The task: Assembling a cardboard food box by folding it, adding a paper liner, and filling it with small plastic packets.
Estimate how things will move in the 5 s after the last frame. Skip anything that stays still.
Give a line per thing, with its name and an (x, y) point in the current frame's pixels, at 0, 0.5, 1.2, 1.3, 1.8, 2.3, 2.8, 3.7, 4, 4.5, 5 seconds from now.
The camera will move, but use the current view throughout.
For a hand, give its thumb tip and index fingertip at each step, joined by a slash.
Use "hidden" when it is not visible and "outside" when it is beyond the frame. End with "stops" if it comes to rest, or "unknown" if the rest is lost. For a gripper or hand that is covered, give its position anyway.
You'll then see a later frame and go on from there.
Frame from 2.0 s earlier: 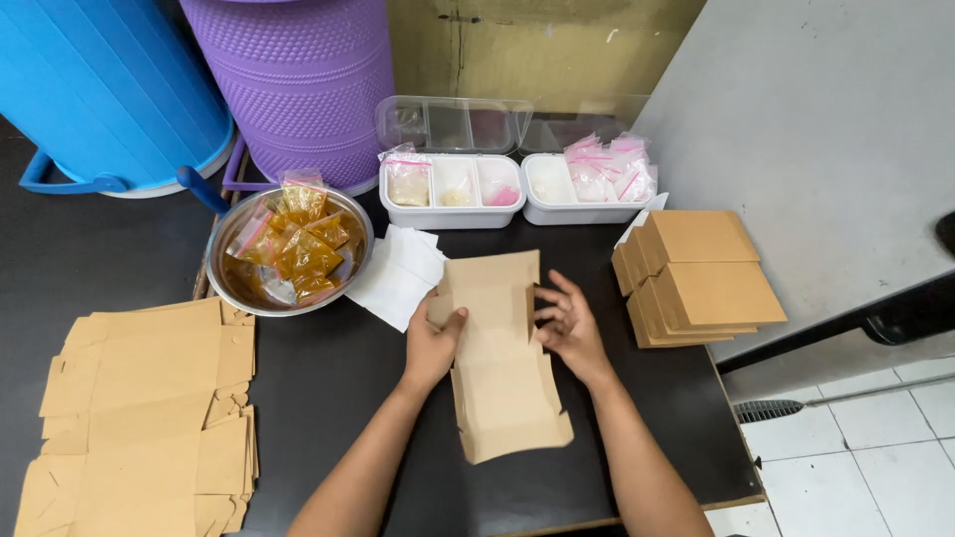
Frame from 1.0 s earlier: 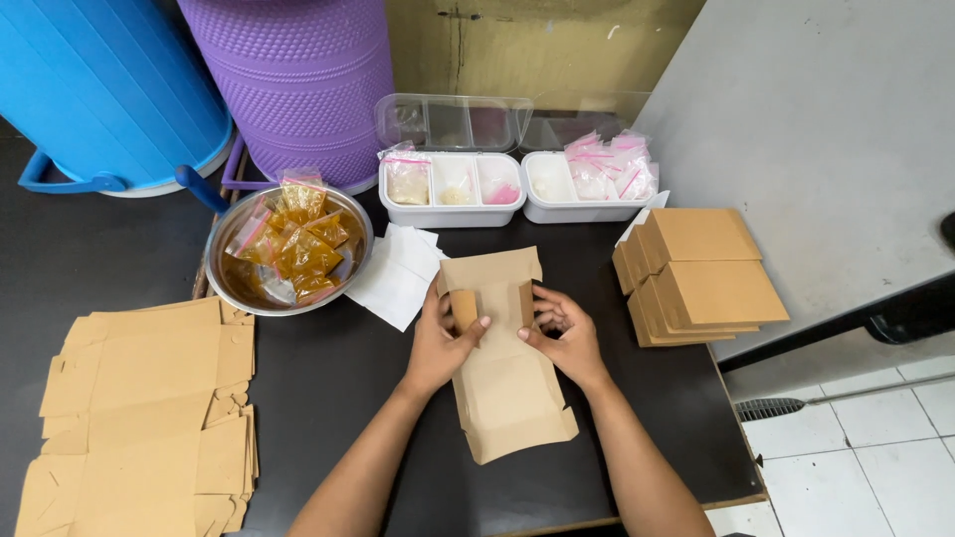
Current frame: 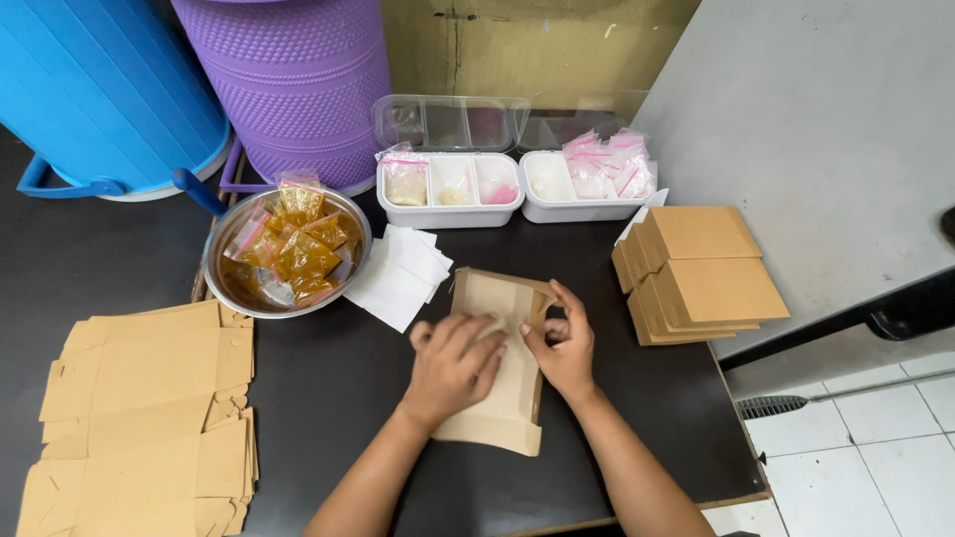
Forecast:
brown cardboard food box: (497, 358) (462, 342) (458, 337) (459, 338) (465, 336) (460, 335) (458, 337) (456, 339) (445, 333) stops
left hand: (504, 353)/(506, 336) (502, 345)/(485, 306) (496, 344)/(497, 333) (504, 344)/(504, 332) (503, 341)/(507, 335) (504, 341)/(504, 334) (509, 348)/(507, 341) (513, 351)/(507, 341) (491, 325)/(494, 321) (493, 332)/(496, 329) (500, 333)/(504, 327)
right hand: (528, 331)/(557, 283) (498, 353)/(519, 317) (504, 341)/(516, 319) (504, 345)/(514, 327) (517, 333)/(531, 336) (514, 335)/(528, 336) (532, 323)/(534, 333) (525, 330)/(530, 319) (503, 353)/(505, 334) (503, 351)/(523, 343) (511, 341)/(528, 341)

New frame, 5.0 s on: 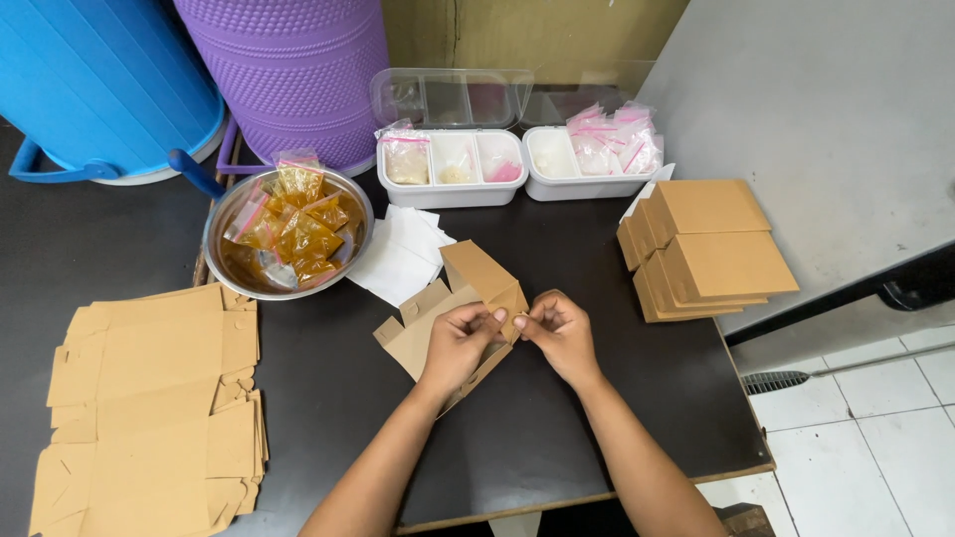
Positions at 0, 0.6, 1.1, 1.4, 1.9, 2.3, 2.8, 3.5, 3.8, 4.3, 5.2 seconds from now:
brown cardboard food box: (455, 310) (459, 310) (459, 315) (465, 293) (478, 297) (459, 325) (455, 313) (462, 301) (461, 301) (461, 303) (448, 315)
left hand: (506, 312)/(510, 307) (507, 317)/(509, 309) (511, 333)/(503, 340) (522, 336)/(523, 338) (497, 342)/(514, 307) (497, 317)/(485, 297) (510, 319)/(491, 289) (529, 303)/(492, 283) (524, 308)/(486, 287) (521, 304)/(502, 292) (498, 339)/(492, 317)
right hand: (517, 321)/(534, 321) (524, 312)/(534, 308) (523, 316)/(535, 316) (570, 339)/(539, 274) (512, 330)/(547, 292) (492, 340)/(518, 291) (514, 320)/(526, 302) (521, 313)/(536, 313) (530, 309)/(540, 312) (526, 311)/(544, 308) (505, 324)/(523, 314)

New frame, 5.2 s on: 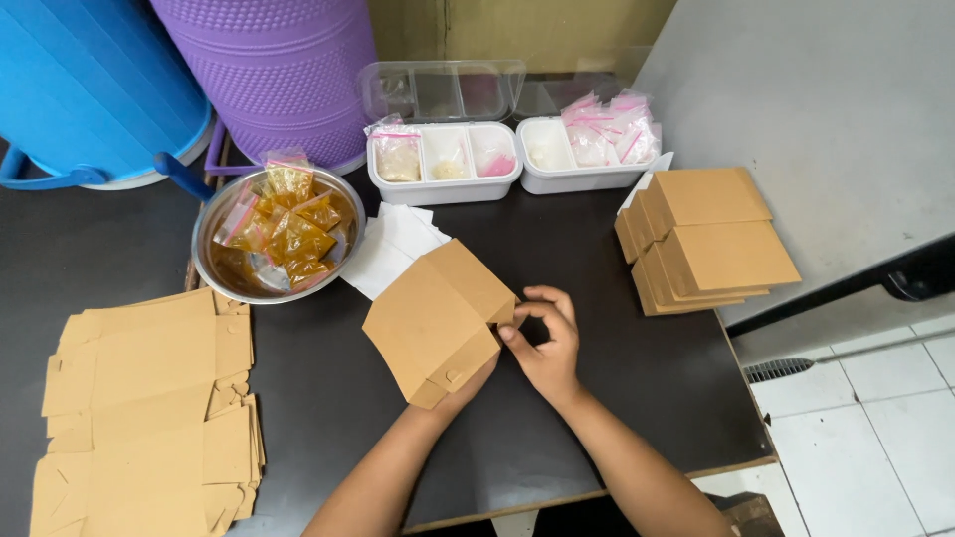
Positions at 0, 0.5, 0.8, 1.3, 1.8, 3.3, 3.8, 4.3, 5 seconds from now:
brown cardboard food box: (442, 316) (472, 303) (473, 302) (476, 300) (478, 300) (483, 279) (466, 274) (464, 281) (454, 290)
left hand: (494, 339)/(487, 317) (508, 338)/(502, 314) (507, 335)/(504, 310) (500, 329)/(496, 297) (506, 333)/(510, 317) (491, 313)/(494, 301) (502, 318)/(501, 302) (504, 319)/(504, 316) (503, 316)/(501, 317)
right hand: (498, 325)/(517, 314) (528, 306)/(539, 312) (527, 306)/(540, 312) (531, 304)/(534, 293) (518, 319)/(538, 313) (527, 304)/(521, 304) (513, 313)/(516, 312) (519, 311)/(523, 310) (512, 315)/(515, 309)

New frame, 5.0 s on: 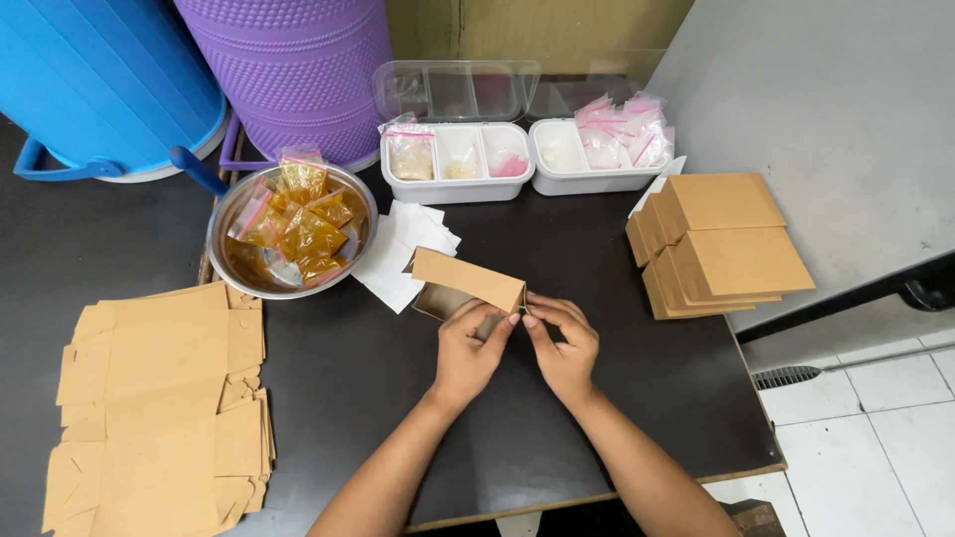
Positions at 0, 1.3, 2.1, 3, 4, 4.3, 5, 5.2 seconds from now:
brown cardboard food box: (467, 286) (478, 278) (447, 297) (450, 284) (455, 292) (452, 291) (444, 307) (444, 312)
left hand: (515, 313)/(513, 314) (521, 329)/(523, 323) (499, 315)/(498, 339) (513, 311)/(525, 305) (519, 318)/(517, 316) (517, 314)/(514, 309) (525, 297)/(510, 312) (507, 315)/(503, 313)
right hand: (524, 312)/(528, 306) (550, 323)/(547, 285) (490, 334)/(507, 280) (523, 314)/(527, 313) (529, 310)/(528, 308) (522, 314)/(520, 308) (506, 328)/(520, 315) (509, 327)/(525, 313)

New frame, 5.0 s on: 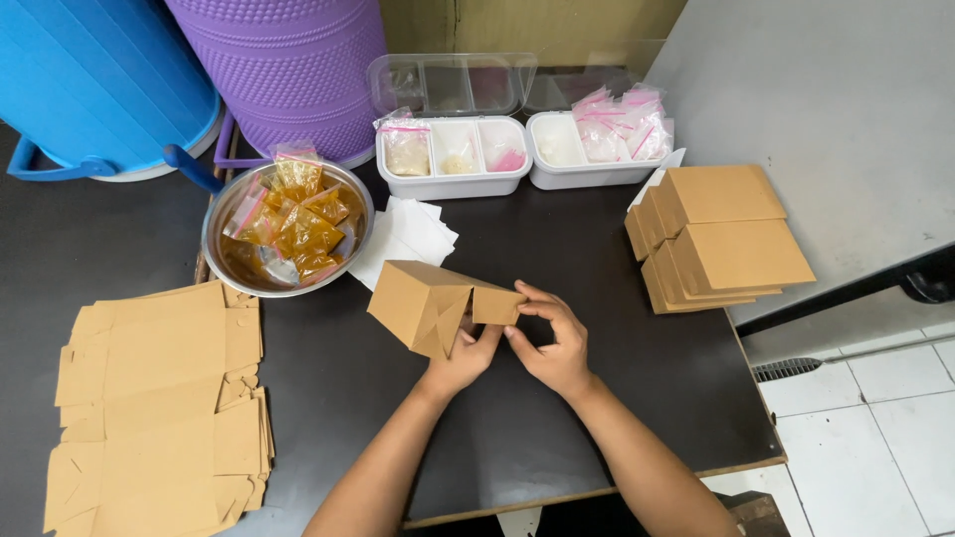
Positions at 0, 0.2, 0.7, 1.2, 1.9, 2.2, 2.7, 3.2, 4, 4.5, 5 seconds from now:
brown cardboard food box: (442, 304) (442, 309) (454, 301) (467, 278) (526, 297) (524, 293) (524, 311) (520, 311) (528, 300) stops
white paper liner: (375, 254) (375, 254) (375, 254) (375, 254) (375, 254) (375, 254) (375, 254) (375, 254) (376, 264) (527, 307) (537, 313)
left hand: (523, 294)/(508, 309) (505, 312)/(501, 309) (528, 329)/(520, 317) (508, 311)/(510, 307) (437, 280)/(496, 274) (442, 275)/(456, 278) (488, 333)/(462, 268) (491, 331)/(447, 268) (397, 284)/(400, 272) (482, 312)/(501, 296) (490, 308)/(479, 274)
right hand: (505, 325)/(518, 312) (507, 324)/(523, 309) (513, 321)/(533, 307) (510, 321)/(543, 292) (553, 293)/(562, 279) (566, 272)/(565, 271) (582, 270)/(591, 249) (601, 272)/(594, 254) (563, 305)/(553, 298) (556, 323)/(559, 262) (530, 332)/(537, 289)

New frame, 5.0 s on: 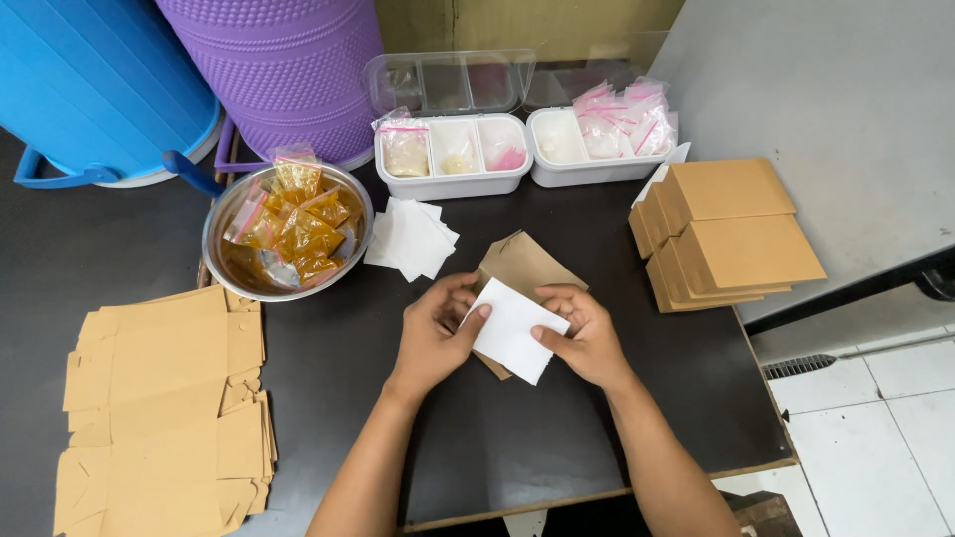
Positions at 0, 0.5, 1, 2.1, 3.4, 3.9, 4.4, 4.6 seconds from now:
white paper liner: (515, 330) (516, 340) (516, 348) (515, 346) (529, 347) stops
left hand: (488, 312)/(476, 278) (486, 324)/(483, 299) (488, 320)/(490, 297) (496, 364)/(501, 326) (510, 387)/(507, 381) stops
right hand: (530, 335)/(537, 292) (536, 334)/(528, 307) (536, 340)/(525, 307) (551, 355)/(524, 311) (544, 388)/(543, 380) stops

